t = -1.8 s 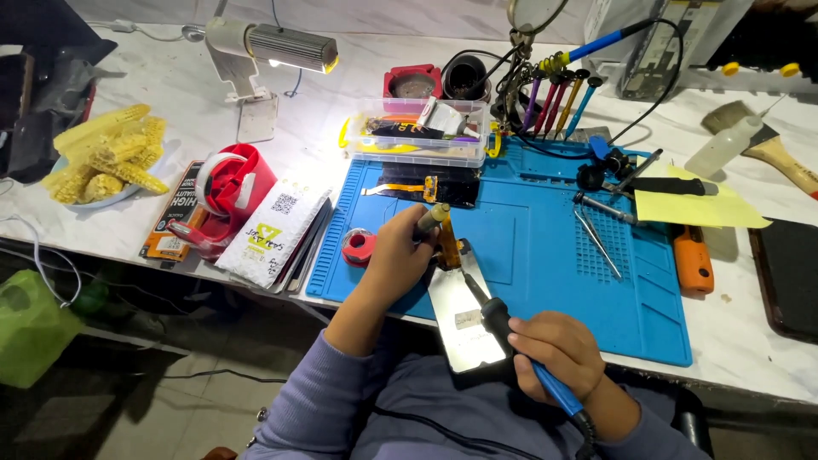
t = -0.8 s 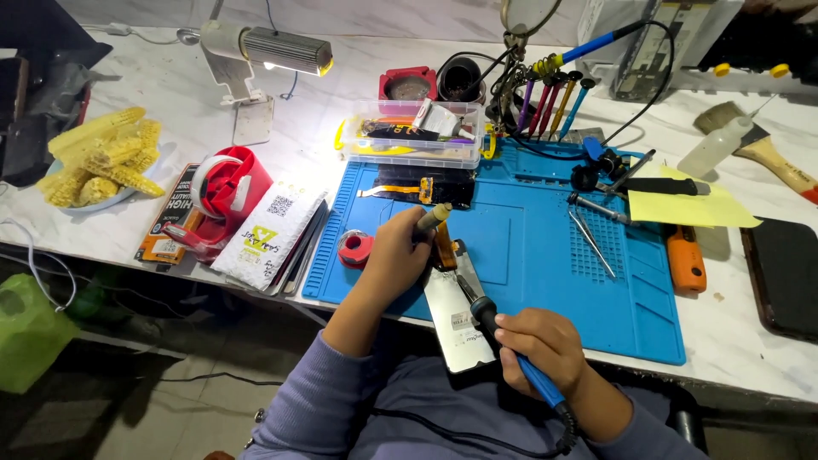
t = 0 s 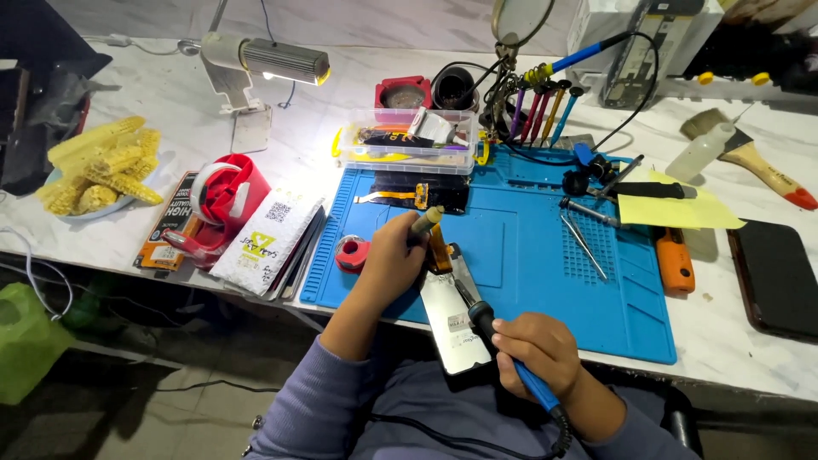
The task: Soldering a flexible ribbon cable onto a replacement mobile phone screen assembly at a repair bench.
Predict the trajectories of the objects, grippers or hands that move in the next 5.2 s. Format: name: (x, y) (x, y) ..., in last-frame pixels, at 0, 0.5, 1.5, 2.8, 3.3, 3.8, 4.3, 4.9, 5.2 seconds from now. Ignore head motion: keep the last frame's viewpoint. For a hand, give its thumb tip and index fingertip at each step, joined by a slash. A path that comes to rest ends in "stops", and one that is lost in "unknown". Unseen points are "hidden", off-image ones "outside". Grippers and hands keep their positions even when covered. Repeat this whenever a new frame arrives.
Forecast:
blue and black soldering iron: (488, 328) (485, 328) (479, 329) (511, 326) stops
yellowish tube of solder wire: (426, 221) (422, 220) (423, 219) (440, 244) stops
left hand: (421, 240)/(418, 243) (421, 242)/(422, 241) (419, 239)/(420, 242) (410, 257)/(421, 250) stops
right hand: (501, 352)/(497, 341) (495, 350)/(491, 339) (489, 353)/(483, 341) (525, 372)/(523, 348) (522, 372)/(522, 348) (520, 369)/(519, 345) (524, 368)/(524, 347) (521, 372)/(521, 347) (517, 371)/(517, 347)

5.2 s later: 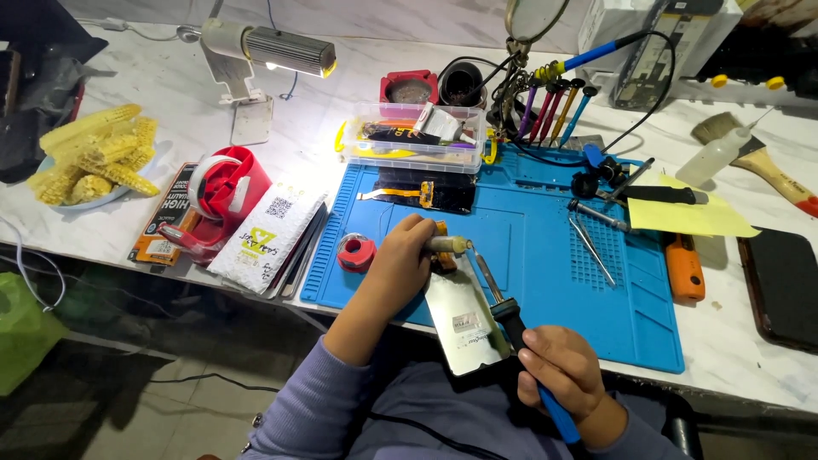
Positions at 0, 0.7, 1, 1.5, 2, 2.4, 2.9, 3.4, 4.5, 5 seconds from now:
blue and black soldering iron: (515, 328) (495, 340) (487, 334) stops
yellowish tube of solder wire: (446, 244) (438, 231) stops
left hand: (417, 255)/(439, 239) (418, 250)/(424, 242) stops
right hand: (525, 377)/(525, 352) (511, 374)/(503, 355) (497, 365)/(490, 350) (492, 361)/(486, 349) (495, 365)/(489, 353) (492, 363)/(486, 351) (489, 357)/(486, 345) stops

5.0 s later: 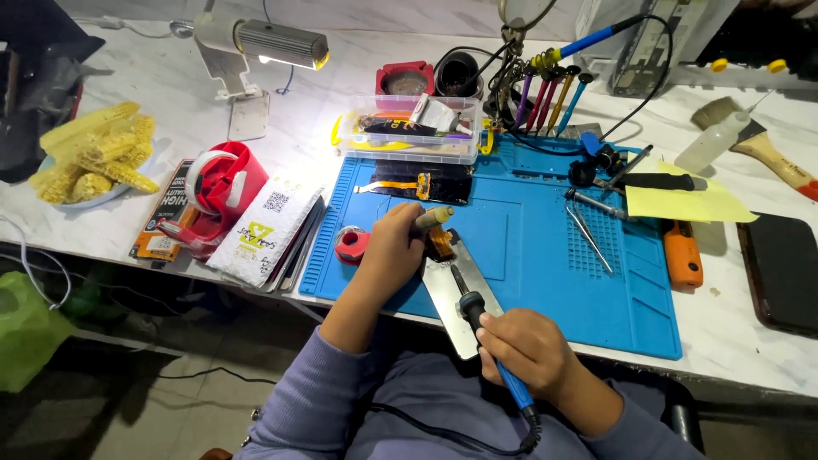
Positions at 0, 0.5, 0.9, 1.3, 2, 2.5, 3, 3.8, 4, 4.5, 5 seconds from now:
blue and black soldering iron: (478, 319) (477, 318) (475, 323) (476, 317) (480, 316) (478, 318) (478, 328) (497, 323) (503, 318) (506, 312) (492, 317)
yellowish tube of solder wire: (433, 217) (427, 213) (426, 210) (428, 208) (425, 209) (424, 209) (424, 212) (450, 197) (432, 201) (424, 248) (421, 251)
silver-backed phone screen with orange ribbon cable: (460, 302) (460, 300) (461, 302) (460, 301) (460, 301) (460, 301) (463, 301) (462, 291) (456, 286) stops
left hand: (414, 239)/(416, 235) (411, 236)/(418, 230) (411, 233)/(414, 228) (409, 235)/(414, 228) (408, 232)/(408, 229) (409, 235)/(413, 229) (410, 234)/(416, 229) (427, 221)/(440, 210) (419, 222)/(433, 192) (389, 237)/(407, 216) (383, 237)/(402, 220)
right hand: (483, 344)/(481, 335) (482, 346)/(479, 336) (481, 351)/(477, 341) (484, 337)/(481, 330) (487, 336)/(484, 328) (481, 343)/(480, 333) (488, 351)/(484, 341) (503, 356)/(499, 340) (508, 348)/(504, 333) (512, 346)/(509, 329) (500, 353)/(499, 335)

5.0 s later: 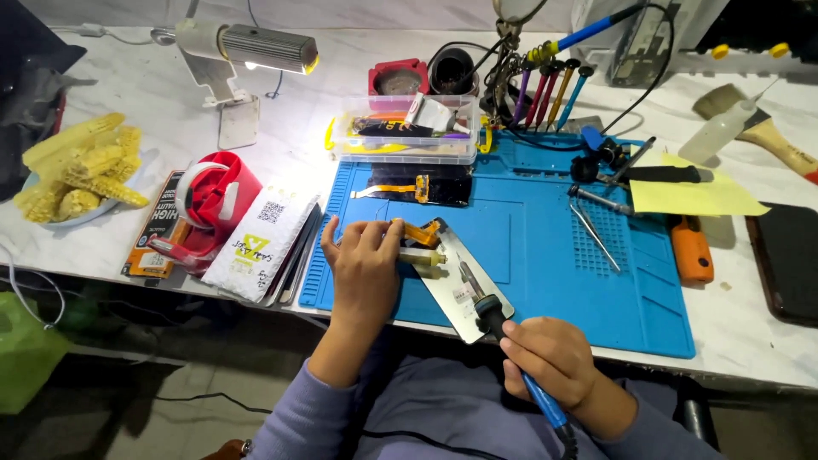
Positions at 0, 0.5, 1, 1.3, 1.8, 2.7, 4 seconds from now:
blue and black soldering iron: (497, 325) (491, 327) (492, 329) (491, 329) (486, 320) (471, 306) (467, 306)
right hand: (508, 361)/(505, 343) (506, 366)/(501, 346) (506, 368)/(501, 349) (505, 368)/(500, 349) (494, 348)/(492, 335) (469, 336)/(469, 319) (465, 335)/(467, 320)

